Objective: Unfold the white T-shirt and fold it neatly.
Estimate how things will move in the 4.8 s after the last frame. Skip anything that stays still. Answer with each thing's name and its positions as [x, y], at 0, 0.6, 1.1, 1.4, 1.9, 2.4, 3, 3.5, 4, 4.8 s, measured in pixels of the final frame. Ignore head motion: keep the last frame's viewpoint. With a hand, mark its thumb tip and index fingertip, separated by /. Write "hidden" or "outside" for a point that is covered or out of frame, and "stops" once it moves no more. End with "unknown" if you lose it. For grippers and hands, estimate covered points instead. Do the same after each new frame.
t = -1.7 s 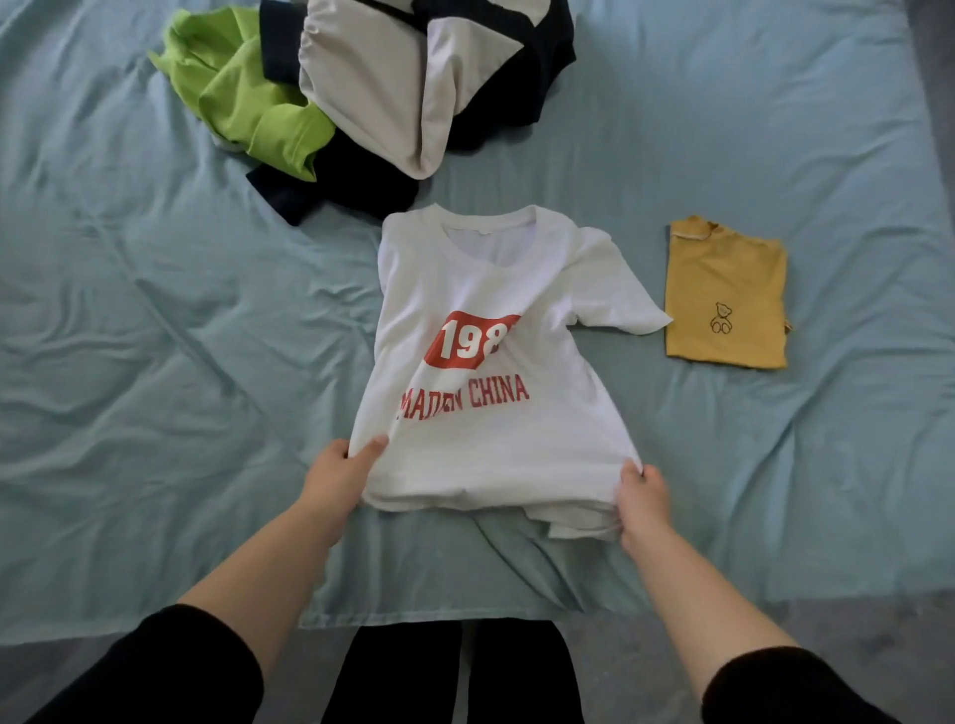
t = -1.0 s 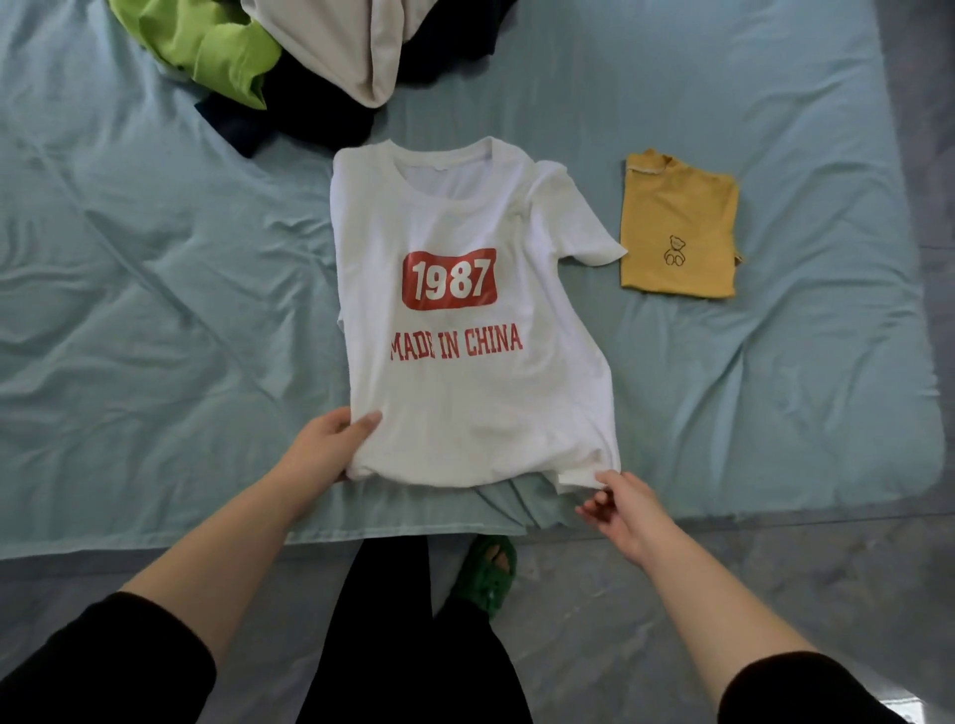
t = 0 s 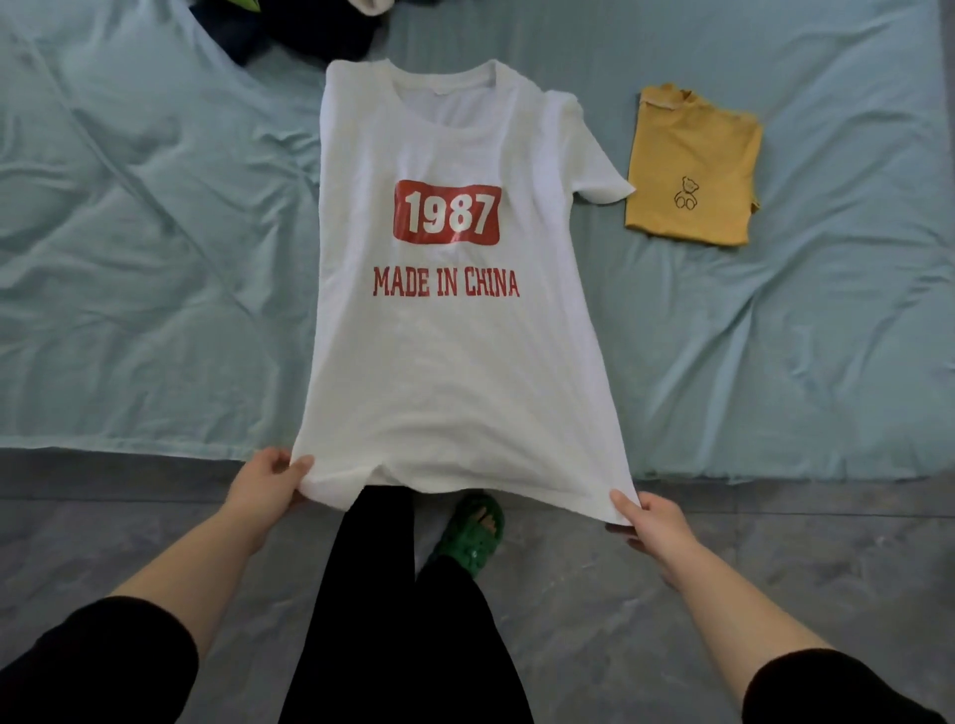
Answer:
white T-shirt with red print: [455, 287] [454, 280] [455, 279] [450, 273] [442, 274] [436, 266] [433, 255] [418, 243] [412, 241] [402, 235]
left hand: [308, 459]/[306, 468] [325, 379]/[323, 389] [334, 319]/[335, 329] [337, 251]/[339, 257] [290, 221]/[294, 225] [248, 183]/[242, 166] [289, 171]/[304, 200] [249, 156]/[254, 172] [196, 131]/[197, 145] [269, 203]/[258, 156]
right hand: [611, 494]/[612, 507] [593, 376]/[601, 390] [579, 337]/[591, 350] [533, 300]/[581, 259] [432, 305]/[452, 250] [431, 304]/[450, 251] [370, 120]/[368, 125] [362, 107]/[361, 110] [338, 76]/[346, 70] [277, 214]/[296, 173]

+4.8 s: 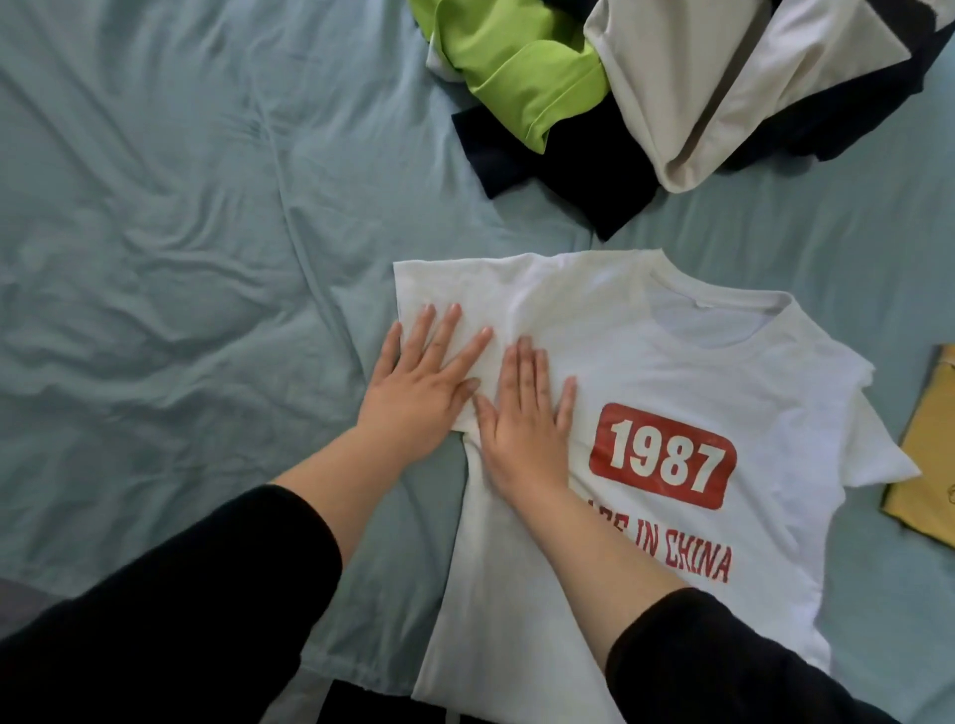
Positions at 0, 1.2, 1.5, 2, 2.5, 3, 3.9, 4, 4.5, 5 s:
white T-shirt with red print: [645, 493] [649, 506] [689, 518] [683, 508] [686, 500] [698, 503] [667, 519] [657, 513] [665, 525] [661, 533]
left hand: [477, 375]/[486, 323] [782, 528]/[738, 416] [783, 532]/[739, 418] [830, 383]/[836, 332] [816, 294]/[804, 294] [815, 474]/[806, 409] [674, 578]/[636, 496] [657, 644]/[614, 545] outside/[557, 652] [452, 709]/[432, 708]
right hand: [485, 393]/[517, 344] [868, 465]/[861, 465] outside [941, 445]/[920, 472] outside/[937, 447] [909, 474]/[915, 488] [714, 584]/[738, 520] [701, 635]/[733, 563] outside/[711, 704] outside

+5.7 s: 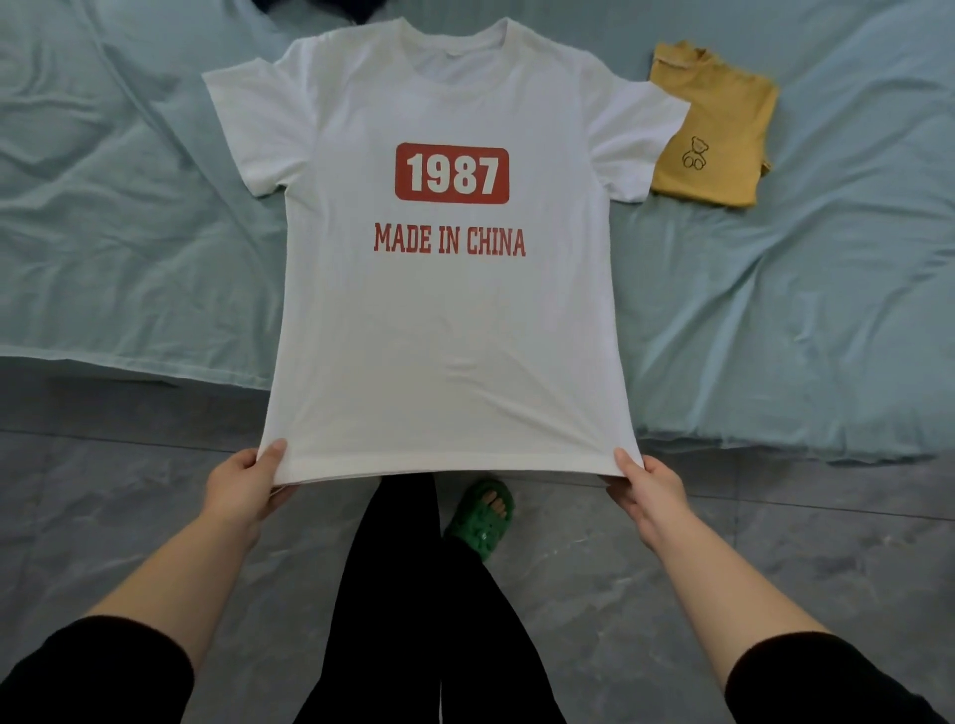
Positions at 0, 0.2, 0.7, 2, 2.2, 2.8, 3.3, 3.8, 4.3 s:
white T-shirt with red print: [451, 251] [450, 248] [448, 183] [444, 143] [447, 156] [447, 142] [445, 135] [447, 138] [453, 110]
left hand: [280, 441]/[286, 452] [263, 434]/[259, 423] [254, 275]/[276, 257] [365, 111]/[351, 111] [361, 102]/[338, 121] [344, 29]/[332, 44] [383, 97]/[369, 46] [424, 232]/[420, 179] [462, 234]/[455, 167]
right hand: [615, 455]/[613, 458] [627, 450]/[631, 438] [639, 244]/[619, 261] [537, 116]/[557, 124] [548, 108]/[563, 121] [552, 38]/[571, 52] [496, 108]/[506, 70] [525, 220]/[524, 186] [610, 224]/[625, 207]

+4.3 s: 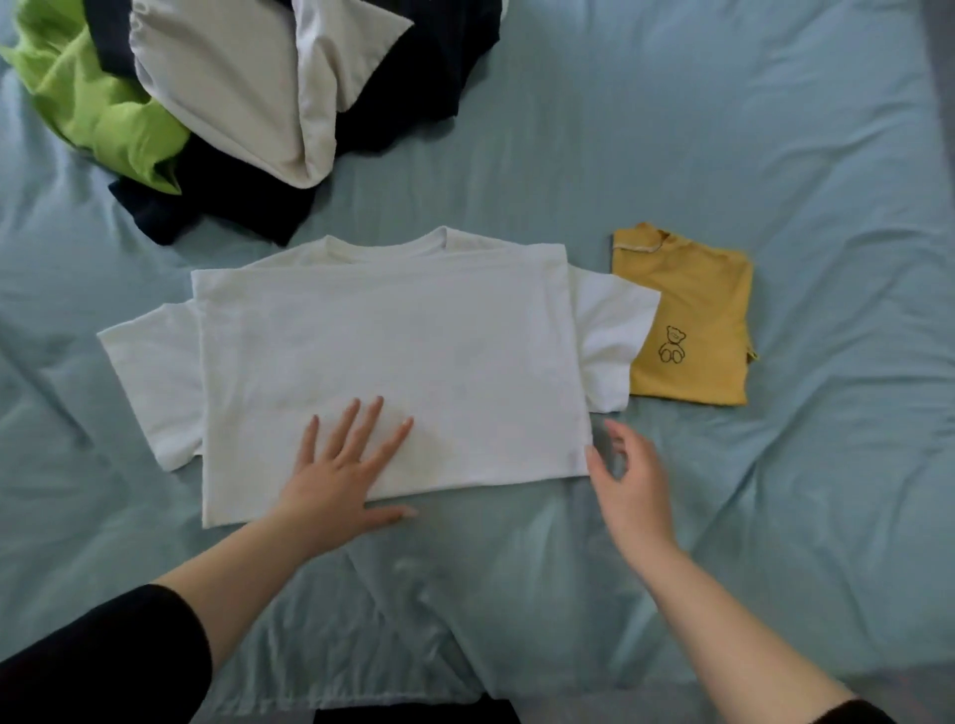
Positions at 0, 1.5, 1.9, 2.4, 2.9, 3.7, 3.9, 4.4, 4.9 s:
white T-shirt with red print: [391, 370] [464, 387] [434, 342] [386, 361] [372, 376] [321, 358] [338, 357] [355, 355] [350, 354]
left hand: [417, 506]/[402, 414] [521, 297]/[528, 292] [544, 332]/[547, 292] [528, 401]/[535, 323] [252, 435]/[242, 391] [203, 394]/[211, 378] [209, 416]/[224, 372] [217, 425]/[241, 369] [224, 415]/[201, 399]
right hand: [588, 450]/[603, 423] [595, 405]/[605, 401] [602, 428]/[595, 401] [572, 444]/[561, 423] [289, 419]/[277, 409] [158, 331]/[198, 373] [194, 372]/[204, 331] [221, 330]/[222, 318] [241, 327]/[210, 319]

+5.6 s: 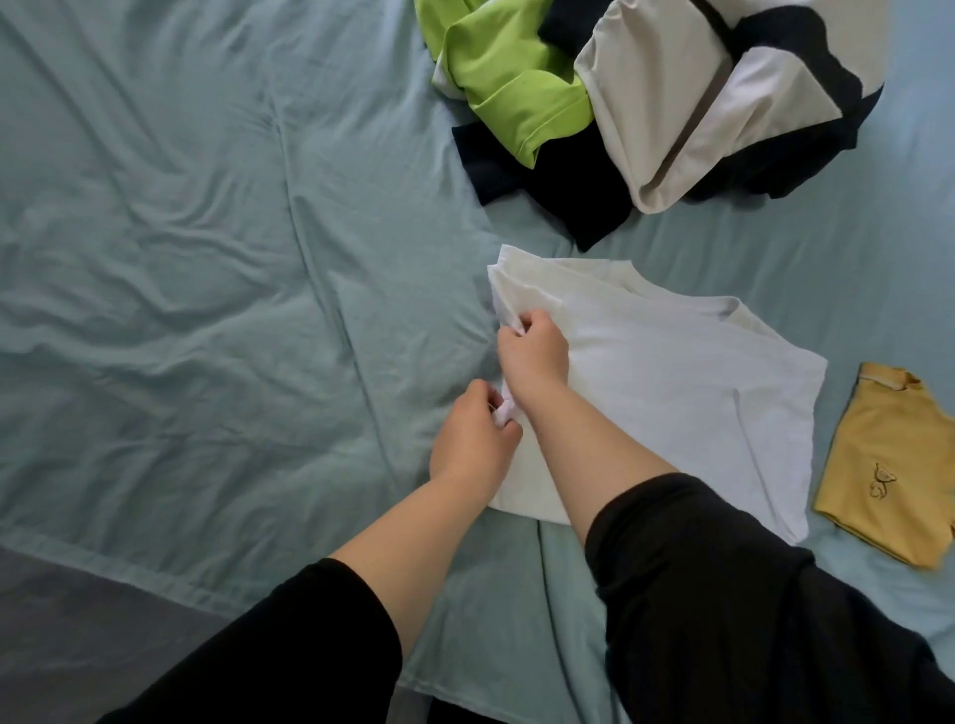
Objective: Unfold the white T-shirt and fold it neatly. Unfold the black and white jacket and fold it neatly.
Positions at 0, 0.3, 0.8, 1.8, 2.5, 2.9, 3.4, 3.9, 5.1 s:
white T-shirt with red print: [649, 396] [705, 415] [732, 436] [759, 451] [806, 467] outside [938, 482] stops
black and white jacket: [728, 82] [728, 82] [728, 82] [728, 82] [728, 82] [728, 82] [728, 82] [728, 82] [768, 135]
left hand: [513, 415]/[502, 415] [601, 466]/[612, 452] [782, 508]/[797, 494] [711, 520]/[703, 441] [743, 429]/[751, 411] outside [818, 504]/[836, 461] [717, 460]/[698, 404] [604, 324]/[539, 308]
right hand: [506, 331]/[508, 330] [656, 387]/[642, 377] [809, 422]/[803, 380] [752, 522]/[790, 477] [831, 483]/[825, 476] outside [936, 569]/[952, 541] [853, 526]/[864, 478] [683, 368]/[690, 385]

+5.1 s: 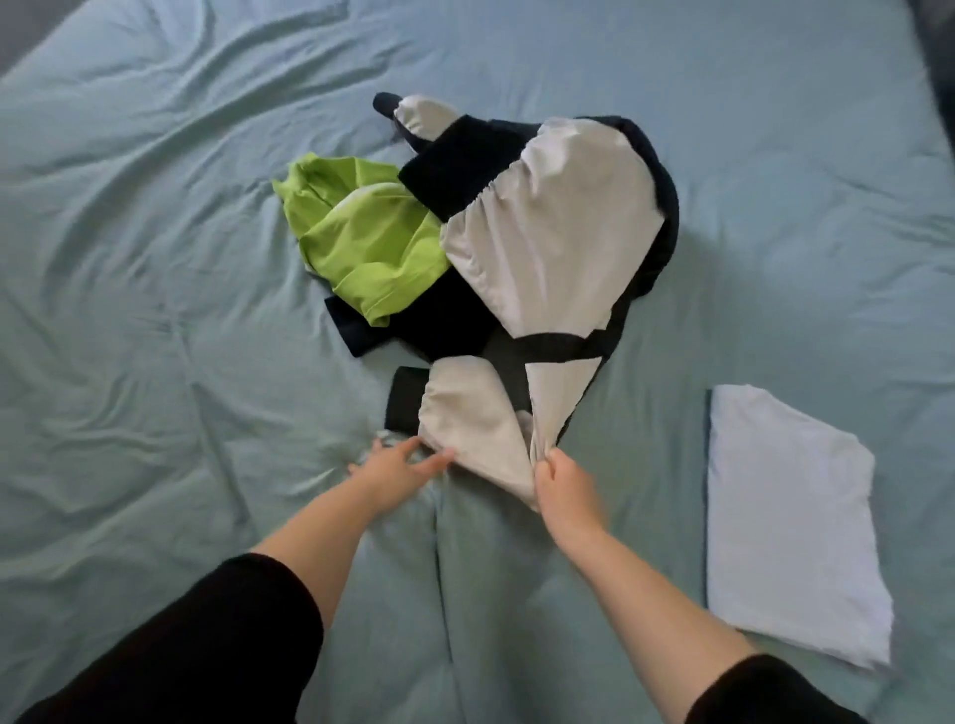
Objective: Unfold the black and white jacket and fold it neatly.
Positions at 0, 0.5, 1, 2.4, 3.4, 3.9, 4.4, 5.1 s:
black and white jacket: [545, 276] [584, 361] [630, 605] outside outside outside [406, 712] [428, 602]
left hand: [461, 445]/[421, 434] [543, 572]/[566, 493] unknown
right hand: [548, 467]/[550, 484] outside outside/[756, 706] unknown

